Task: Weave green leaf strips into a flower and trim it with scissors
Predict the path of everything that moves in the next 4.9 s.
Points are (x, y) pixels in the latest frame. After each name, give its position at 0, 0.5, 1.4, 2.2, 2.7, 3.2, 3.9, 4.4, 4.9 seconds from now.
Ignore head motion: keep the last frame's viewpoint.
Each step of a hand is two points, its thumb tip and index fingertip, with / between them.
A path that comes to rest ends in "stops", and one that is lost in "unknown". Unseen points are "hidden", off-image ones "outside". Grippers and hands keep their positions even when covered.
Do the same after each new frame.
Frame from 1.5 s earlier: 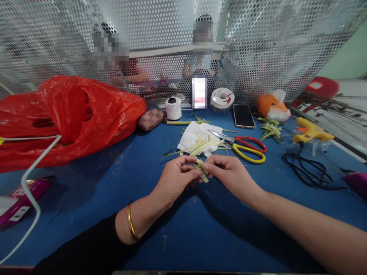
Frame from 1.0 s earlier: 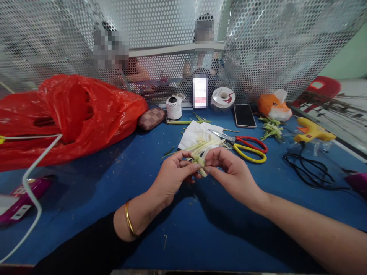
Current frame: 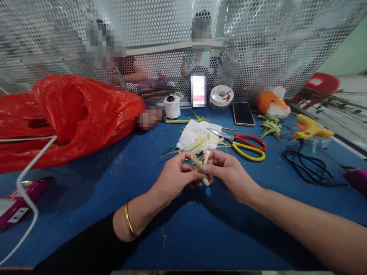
woven green leaf flower: (201, 166) (199, 168) (201, 170) (202, 170) (202, 169) (196, 164) (201, 174) (203, 178) (209, 191)
left hand: (208, 173)/(198, 164) (202, 159)/(196, 164) (202, 161)/(197, 163) (204, 165)/(205, 172) (212, 172)/(205, 180) (207, 168)/(198, 165) (210, 173)/(207, 174) (213, 182)/(208, 188) (218, 183)/(222, 194)
right hand: (200, 165)/(206, 166) (201, 159)/(206, 169) (202, 157)/(205, 167) (205, 160)/(209, 169) (203, 160)/(207, 168) (197, 172)/(204, 182) (202, 158)/(205, 166) (204, 159)/(206, 163) (201, 167)/(206, 171)

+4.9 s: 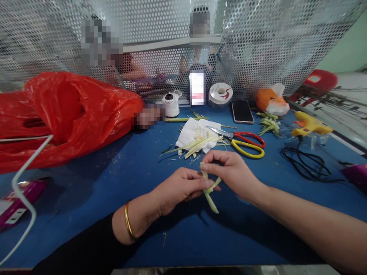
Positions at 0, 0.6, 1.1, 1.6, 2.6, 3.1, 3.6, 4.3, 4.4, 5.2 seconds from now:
woven green leaf flower: (209, 189) (205, 176) (204, 178) (200, 172) (196, 161) (193, 161) (189, 164) (189, 166) (189, 165) (206, 182)
left hand: (217, 181)/(222, 192) (209, 166)/(216, 179) (210, 174)/(213, 185) (205, 163)/(210, 169) (199, 163)/(197, 153) (198, 162)/(195, 152) (200, 160)/(197, 158) (195, 162)/(193, 154) (195, 162)/(192, 151) (216, 176)/(213, 183)
right hand: (201, 165)/(205, 169) (209, 147)/(208, 152) (203, 157)/(211, 169) (210, 146)/(211, 155) (196, 176)/(204, 189) (193, 180)/(204, 193) (198, 163)/(203, 173) (199, 172)/(206, 183) (199, 173)/(204, 183) (204, 167)/(207, 172)

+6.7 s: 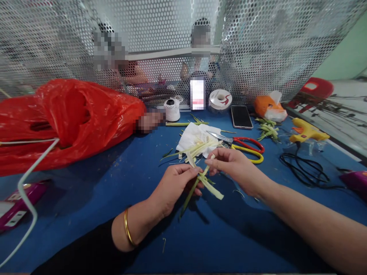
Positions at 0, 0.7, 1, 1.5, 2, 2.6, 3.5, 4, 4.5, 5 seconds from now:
woven green leaf flower: (201, 176) (203, 182) (189, 159) (194, 165) (193, 168) (192, 167) (195, 169) (201, 181) (203, 186) (207, 185)
left hand: (204, 167)/(205, 177) (210, 175)/(211, 180) (193, 157)/(194, 154) (203, 167)/(197, 158) (200, 169)/(196, 160) (201, 166)/(199, 162) (196, 159)/(200, 165) (207, 181)/(202, 182) (214, 192)/(207, 184) (213, 183)/(209, 193)
right hand: (204, 160)/(209, 164) (207, 155)/(211, 160) (202, 162)/(204, 169) (196, 180)/(198, 193) (194, 187)/(200, 200) (201, 170)/(208, 179) (205, 162)/(210, 176) (204, 162)/(208, 171) (200, 176)/(205, 182) (203, 170)/(209, 177)

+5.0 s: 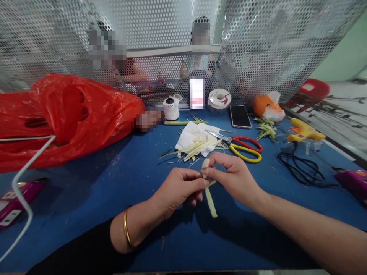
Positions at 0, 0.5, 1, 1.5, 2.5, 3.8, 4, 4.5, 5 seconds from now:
woven green leaf flower: (206, 183) (205, 188) (191, 158) (194, 167) (197, 160) (205, 162) (205, 164) (207, 162) (205, 166)
left hand: (212, 181)/(208, 191) (214, 194)/(208, 199) (195, 152)/(193, 153) (201, 161)/(200, 161) (206, 165)/(204, 159) (209, 171)/(206, 171) (205, 161)/(208, 173) (214, 178)/(210, 174) (212, 168)/(209, 176)
right hand: (203, 168)/(208, 175) (204, 172)/(204, 181) (204, 157)/(198, 156) (206, 162)/(197, 169) (204, 162)/(201, 157) (202, 161)/(205, 163) (203, 161)/(208, 164) (205, 158)/(203, 163) (204, 161)/(205, 169)

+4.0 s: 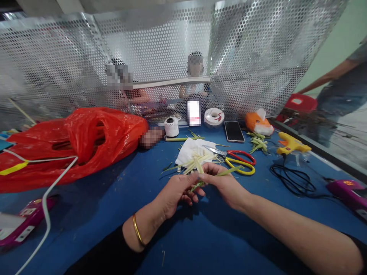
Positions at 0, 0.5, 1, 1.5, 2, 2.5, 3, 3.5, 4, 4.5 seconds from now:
woven green leaf flower: (201, 177) (203, 176) (201, 180) (205, 178) (204, 176) (197, 174) (197, 171) (199, 176) (202, 178) (202, 178)
left hand: (201, 175)/(205, 186) (209, 191)/(207, 187) (207, 181)/(206, 188) (210, 186)/(205, 193) (209, 183)/(207, 187) (200, 175)/(201, 178) (200, 174)/(200, 177) (202, 177)/(200, 185) (205, 179)/(205, 182) (207, 182)/(205, 180)
right hand: (199, 175)/(204, 177) (200, 172)/(200, 177) (199, 175)/(201, 182) (201, 173)/(202, 175) (199, 176)/(202, 182) (197, 183)/(198, 169) (201, 172)/(203, 173) (203, 169)/(205, 172) (198, 175)/(199, 177) (201, 172)/(203, 176)

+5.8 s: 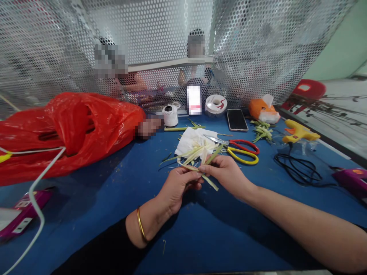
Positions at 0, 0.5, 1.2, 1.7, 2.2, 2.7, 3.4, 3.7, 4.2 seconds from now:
left hand: (204, 173)/(203, 173) (203, 165)/(206, 175) (205, 168)/(205, 174) (204, 168)/(207, 176) (203, 166)/(207, 174) (203, 166)/(205, 173) (198, 159)/(204, 170) (203, 167)/(203, 171) (204, 169)/(203, 171)
right hand: (198, 168)/(201, 171) (201, 161)/(202, 163) (204, 159)/(209, 166) (203, 160)/(206, 168) (204, 158)/(207, 164) (204, 158)/(205, 164) (204, 159)/(202, 159) (201, 162)/(200, 163) (199, 165)/(199, 166)

